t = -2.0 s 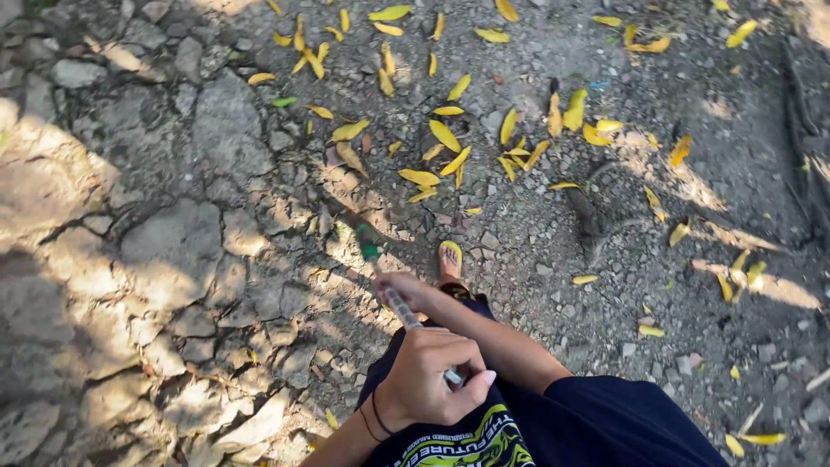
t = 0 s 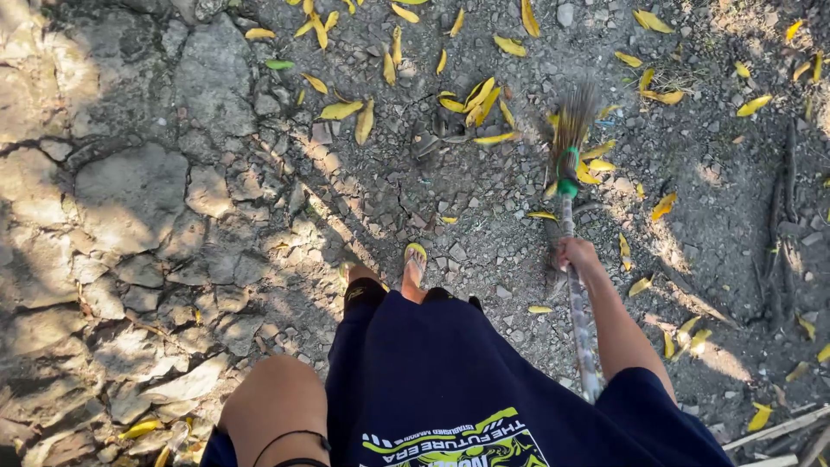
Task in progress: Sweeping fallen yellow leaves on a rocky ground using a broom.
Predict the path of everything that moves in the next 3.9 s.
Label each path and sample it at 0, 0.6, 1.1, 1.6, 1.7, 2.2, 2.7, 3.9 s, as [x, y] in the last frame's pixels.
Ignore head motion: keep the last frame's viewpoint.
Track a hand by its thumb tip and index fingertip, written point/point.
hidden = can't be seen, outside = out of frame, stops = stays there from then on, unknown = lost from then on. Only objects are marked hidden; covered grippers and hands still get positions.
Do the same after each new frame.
stick broom with green collar and striped handle: [568, 227] [363, 208] [437, 120] [335, 151] [307, 171] [389, 153] [437, 233] [551, 213]
right hand: [562, 242]/[555, 247] [373, 210]/[378, 216] [436, 143]/[434, 145] [358, 183]/[358, 188] [338, 203]/[337, 209] [396, 181]/[393, 187] [421, 250]/[425, 253] [519, 229]/[517, 234]

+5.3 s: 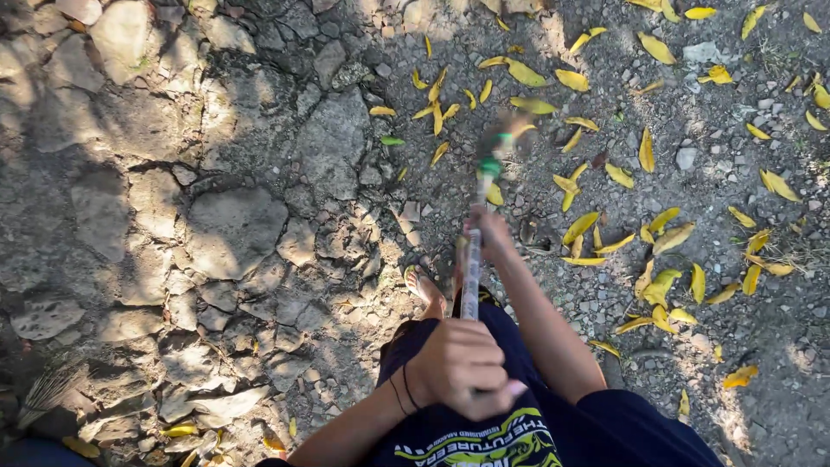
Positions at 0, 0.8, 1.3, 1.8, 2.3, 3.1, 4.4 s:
stick broom with green collar and striped handle: [481, 201] [480, 123] [431, 144] [414, 113] [435, 121] [416, 102] [635, 159]
left hand: [516, 376]/[472, 379] [508, 274]/[461, 284] [488, 202]/[463, 218] [425, 183]/[382, 194] [432, 161]/[404, 176] [468, 164]/[444, 169] [559, 201]/[529, 205]
right hand: [474, 206]/[472, 212] [462, 150]/[460, 160] [430, 161]/[427, 169] [415, 155]/[414, 161] [432, 154]/[430, 158] [423, 136]/[418, 140] [578, 185]/[582, 190]

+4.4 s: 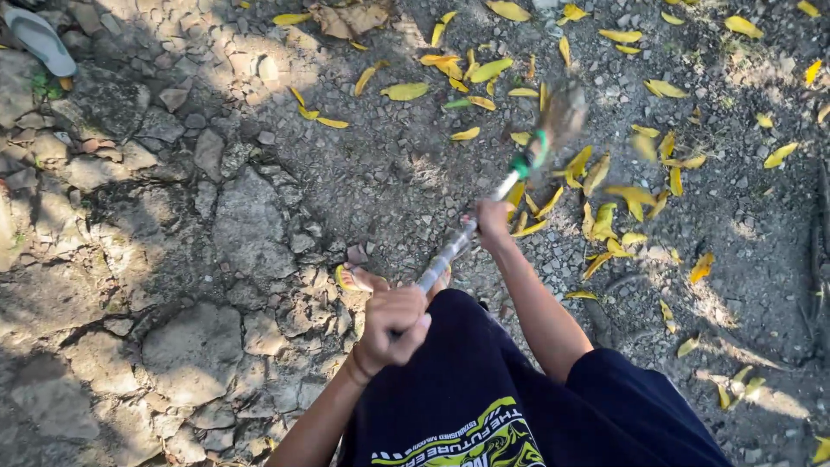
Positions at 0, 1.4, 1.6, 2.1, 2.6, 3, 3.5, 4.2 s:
stick broom with green collar and striped handle: [503, 189] [246, 161] [254, 147] [376, 48] [189, 0] outside outside outside
large dry brown leaf: [350, 18] [350, 18] [350, 18] [350, 18] [350, 18] [375, 0] outside outside
left hand: [427, 318]/[404, 332] [341, 215]/[306, 238] [308, 163]/[290, 183] [254, 100]/[255, 117] outside outside outside outside
right hand: [479, 201]/[484, 205] [282, 183]/[286, 191] [289, 161]/[291, 167] [399, 85]/[398, 87] [245, 67]/[249, 74] [335, 31]/[337, 39] outside outside/[188, 1]

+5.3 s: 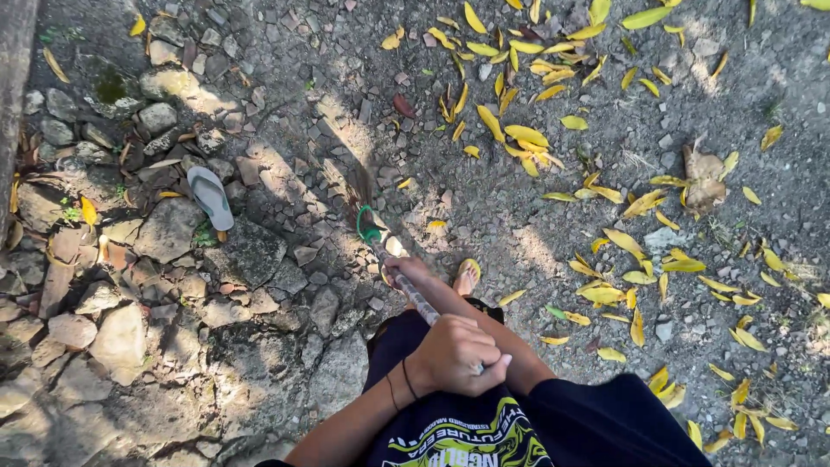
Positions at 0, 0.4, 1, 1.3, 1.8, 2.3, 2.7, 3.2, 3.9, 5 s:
stick broom with green collar and striped handle: [386, 262] [518, 237] [484, 280] [497, 287] [592, 285] [454, 291] [534, 180] [618, 100] [418, 98] [419, 33]
left hand: [506, 363]/[474, 369] [547, 370]/[526, 369] [625, 436]/[581, 437] [598, 434]/[566, 434] [560, 451]/[530, 454] [602, 398]/[565, 409] [634, 260]/[608, 266] [591, 164]/[563, 177] [499, 100]/[467, 110] [507, 3]/[472, 1]
right hand: [388, 258]/[387, 266] [503, 239]/[499, 242] [461, 277]/[460, 282] [472, 282]/[471, 287] [560, 265]/[558, 267] [438, 275]/[434, 275] [505, 189]/[503, 194] [574, 130]/[574, 135] [416, 134]/[410, 138] [409, 85]/[405, 91]

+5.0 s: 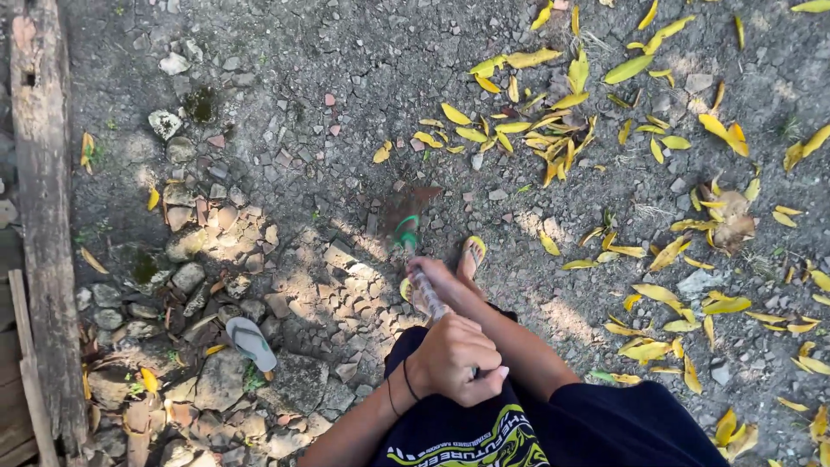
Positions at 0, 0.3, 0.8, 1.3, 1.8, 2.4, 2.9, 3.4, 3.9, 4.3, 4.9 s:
stick broom with green collar and striped handle: [415, 270] [495, 197] [516, 161] [365, 204] [512, 166] [410, 207] [496, 154] [507, 155] [475, 102] [508, 94] [511, 54]
left hand: [499, 371]/[467, 372] [534, 330]/[507, 323] [523, 306]/[485, 307] [441, 263]/[412, 270] [385, 221]/[369, 226] [475, 286]/[442, 278] [523, 296]/[490, 287] [552, 261]/[526, 260] [569, 189]/[531, 192] [518, 114]/[494, 120] [535, 97]/[497, 87]
right hand: [413, 259]/[410, 265] [484, 203]/[480, 207] [489, 181]/[490, 183] [366, 218]/[364, 226] [491, 187]/[502, 188] [401, 218]/[399, 220] [468, 175]/[467, 177] [475, 175]/[475, 177] [442, 143]/[441, 146] [485, 137]/[487, 139] [486, 115]/[488, 117]

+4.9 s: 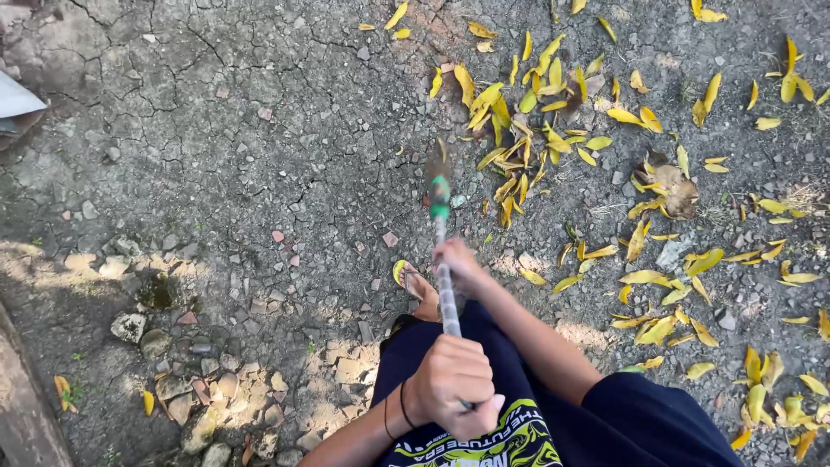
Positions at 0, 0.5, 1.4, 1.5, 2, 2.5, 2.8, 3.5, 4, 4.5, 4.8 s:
stick broom with green collar and striped handle: [440, 239] [465, 212] [611, 241] [637, 243] [637, 344] [716, 284] [692, 221] [550, 158] [645, 70] [586, 136] [637, 112]
left hand: [494, 392]/[458, 395] [505, 354]/[476, 364] [631, 361]/[604, 363] [647, 379]/[620, 379] outside/[750, 454] [736, 438]/[706, 414] [811, 385]/[759, 346] [678, 191]/[650, 200] [685, 114]/[659, 129] [751, 132]/[717, 150] [699, 137]/[674, 152]
right hand: [435, 251]/[437, 250] [451, 226]/[449, 223] [563, 247]/[563, 250] [580, 250]/[581, 251] [582, 327]/[579, 333] [644, 290]/[647, 286] [614, 233]/[611, 234] [512, 177]/[511, 183] [582, 114]/[584, 119] [543, 165]/[544, 170] [588, 148]/[590, 151]

